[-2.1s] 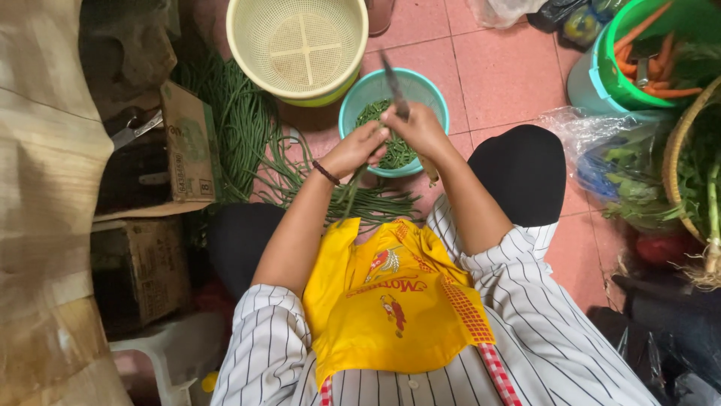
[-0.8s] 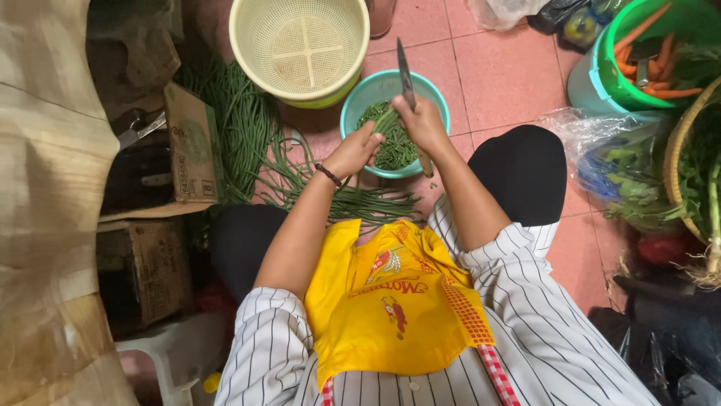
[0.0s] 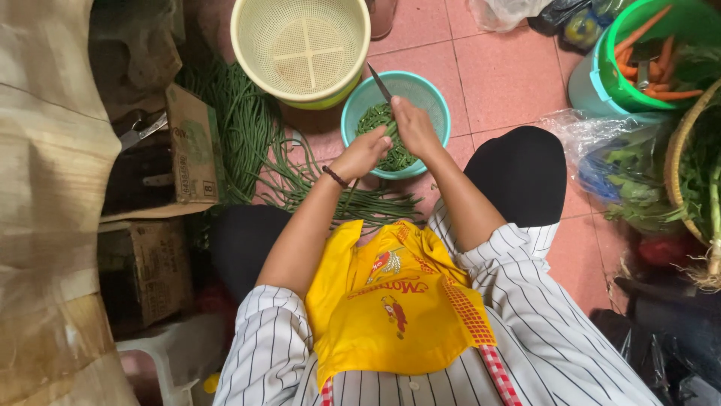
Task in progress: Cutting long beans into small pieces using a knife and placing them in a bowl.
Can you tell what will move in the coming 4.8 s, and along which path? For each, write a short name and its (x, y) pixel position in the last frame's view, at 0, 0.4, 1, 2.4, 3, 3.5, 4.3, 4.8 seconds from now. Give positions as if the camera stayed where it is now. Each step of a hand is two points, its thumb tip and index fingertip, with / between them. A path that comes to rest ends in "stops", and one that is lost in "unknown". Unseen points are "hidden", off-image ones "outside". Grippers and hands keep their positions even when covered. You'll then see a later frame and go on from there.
bunch of long green beans: (365, 157) (363, 150) (364, 154) (365, 151) (362, 141) (368, 142) (362, 139) (372, 139)
left hand: (388, 140)/(390, 141) (377, 131)/(383, 142) (382, 130)/(387, 144) (372, 119)/(384, 128) (375, 123)/(373, 132) (379, 119)/(384, 133) (374, 123)/(379, 133) (388, 128)/(391, 139)
right hand: (395, 100)/(395, 110) (397, 97)/(390, 103) (389, 104)/(391, 112) (385, 114)/(392, 115) (387, 110)/(376, 102) (387, 106)/(392, 114) (392, 103)/(379, 98) (390, 103)/(392, 112)

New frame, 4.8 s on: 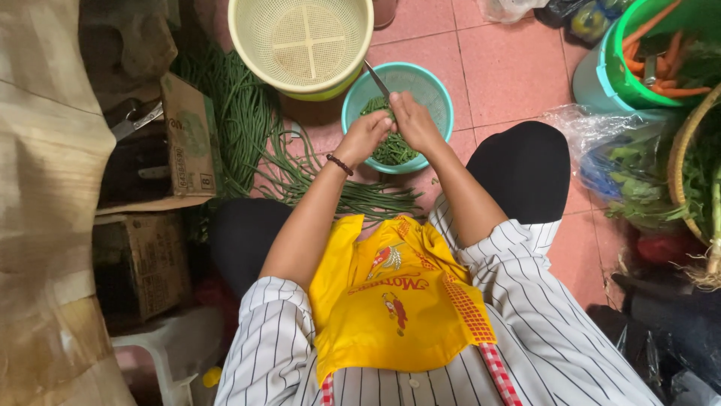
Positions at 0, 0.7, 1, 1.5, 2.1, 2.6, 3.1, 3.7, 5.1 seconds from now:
kitchen knife with pale handle: (392, 103) (381, 108) (398, 103) (402, 104) (383, 103) (374, 110) (396, 98) (378, 103) (391, 99)
bunch of long green beans: (373, 131) (363, 128) (371, 129) (368, 138) (365, 124) (365, 119) (371, 123) (365, 118) (374, 124)
left hand: (390, 120)/(393, 131) (378, 118)/(382, 129) (386, 121)/(386, 110) (381, 120)/(387, 128) (379, 111)/(384, 120) (372, 115)/(358, 92) (383, 124)/(384, 118) (371, 115)/(374, 119) (385, 124)/(382, 129)
right hand: (393, 94)/(394, 103) (384, 105)/(380, 106) (388, 99)/(394, 106) (387, 107)/(392, 107) (386, 98)/(384, 101) (379, 107)/(377, 105) (395, 93)/(402, 102) (378, 104)/(383, 106) (390, 94)/(396, 98)

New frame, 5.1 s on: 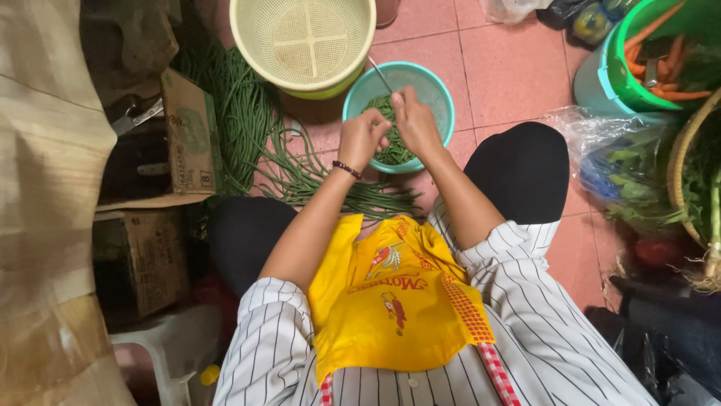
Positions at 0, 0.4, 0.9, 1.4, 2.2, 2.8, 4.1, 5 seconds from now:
kitchen knife with pale handle: (395, 99) (390, 101) (366, 113) (380, 107) (419, 98) (428, 91) (416, 88) (386, 98)
bunch of long green beans: (377, 124) (382, 119) (358, 114) hidden hidden hidden hidden hidden
bunch of long green beans: hidden hidden hidden hidden (337, 200) (308, 156) (359, 153) (341, 161)
left hand: (388, 124)/(385, 129) (388, 125)/(388, 127) (367, 115)/(370, 118) (366, 140)/(354, 144) (370, 205)/(371, 202) (342, 134)/(332, 153) (376, 138)/(373, 103) (363, 119)/(354, 122)
right hand: (394, 94)/(400, 98) (389, 99)/(399, 107) (367, 113)/(372, 110) (380, 107)/(391, 109) (405, 95)/(419, 80) (412, 88)/(416, 82) (389, 89)/(388, 86) (376, 98)/(366, 102)

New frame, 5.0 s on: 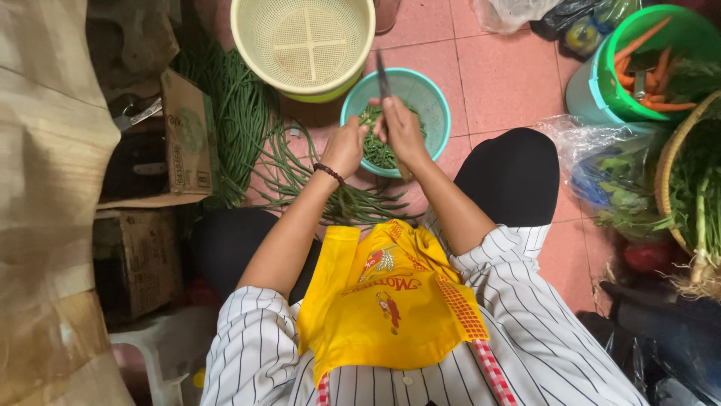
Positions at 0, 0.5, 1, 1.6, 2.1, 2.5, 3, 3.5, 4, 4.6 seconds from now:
kitchen knife with pale handle: (389, 107) (338, 140) (334, 154) (363, 138) (408, 119) (391, 114) (404, 116) (389, 113) (393, 113) (416, 113)
bunch of long green beans: (342, 167) (311, 177) (312, 184) (314, 166) (348, 167) (357, 177) (365, 170) (357, 169) (362, 175) (370, 170)
left hand: (365, 127)/(357, 129) (331, 140)/(331, 144) (334, 160)/(332, 173) (339, 120)/(340, 132) (375, 128)/(373, 136) (384, 122)/(382, 132) (390, 127)/(392, 137) (382, 125)/(382, 134) (388, 126)/(389, 142) (390, 129)/(395, 138)
right hand: (379, 107)/(369, 110) (340, 138)/(329, 126) (335, 140)/(332, 165) (348, 132)/(347, 137) (412, 102)/(392, 102) (393, 112)/(389, 113) (390, 111)/(395, 118) (395, 108)/(382, 100) (396, 105)/(398, 119) (393, 116)/(400, 124)

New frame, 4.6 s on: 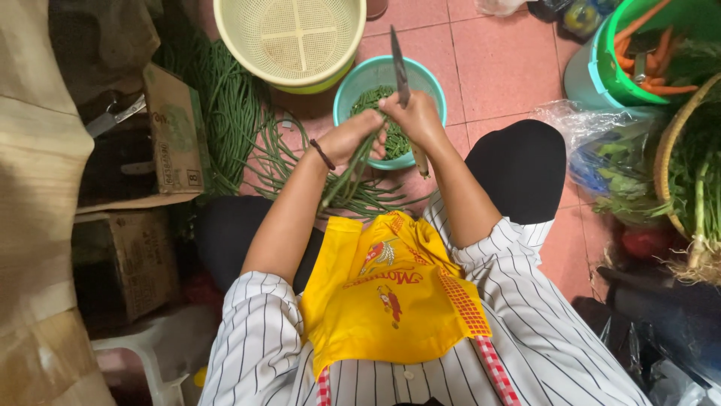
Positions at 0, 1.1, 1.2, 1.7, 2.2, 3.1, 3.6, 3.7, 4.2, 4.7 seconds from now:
kitchen knife with pale handle: (404, 99) (375, 98) (368, 102) (346, 161) (369, 111) (394, 107) (379, 102) (378, 103) (392, 111) (381, 98)
bunch of long green beans: (359, 159) (330, 160) (328, 158) (287, 148) (334, 151) (351, 153) (340, 153) (339, 151) (348, 155) (343, 150)
left hand: (378, 116)/(384, 126) (362, 124)/(351, 124) (356, 127)/(346, 125) (303, 123)/(293, 123) (362, 118)/(353, 115) (381, 126)/(372, 115) (368, 114)/(371, 124) (367, 112)/(370, 123) (379, 128)/(379, 139) (369, 113)/(371, 123)
right hand: (381, 103)/(388, 111) (379, 93)/(374, 91) (370, 99)/(370, 99) (340, 131)/(335, 151) (370, 107)/(359, 90) (375, 108)/(384, 112) (383, 100)/(369, 83) (379, 103)/(371, 94) (376, 107)/(383, 110) (386, 96)/(372, 89)

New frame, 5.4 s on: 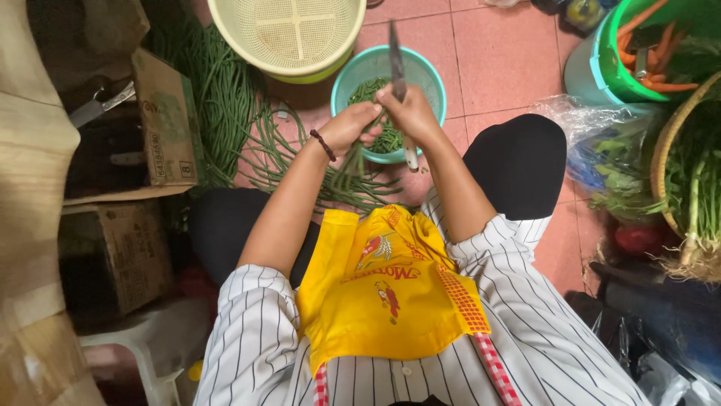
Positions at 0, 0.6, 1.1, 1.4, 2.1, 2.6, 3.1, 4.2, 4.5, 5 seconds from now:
kitchen knife with pale handle: (400, 92) (385, 92) (393, 88) (407, 90) (383, 97) (402, 96) (379, 96) (373, 97) (387, 91) (404, 80)
left hand: (379, 108)/(382, 121) (374, 105)/(376, 116) (380, 118)/(380, 131) (380, 117)/(383, 127) (382, 119)/(382, 125) (376, 107)/(385, 122) (371, 108)/(375, 120) (373, 107)/(373, 119) (385, 113)/(378, 101) (376, 107)/(378, 114)
right hand: (378, 93)/(381, 104) (389, 86)/(382, 89) (396, 81)/(393, 100) (392, 82)/(391, 97) (387, 90)/(386, 105) (382, 96)/(392, 103) (383, 92)/(372, 87) (377, 94)/(372, 95) (386, 90)/(389, 90) (406, 76)/(405, 64)

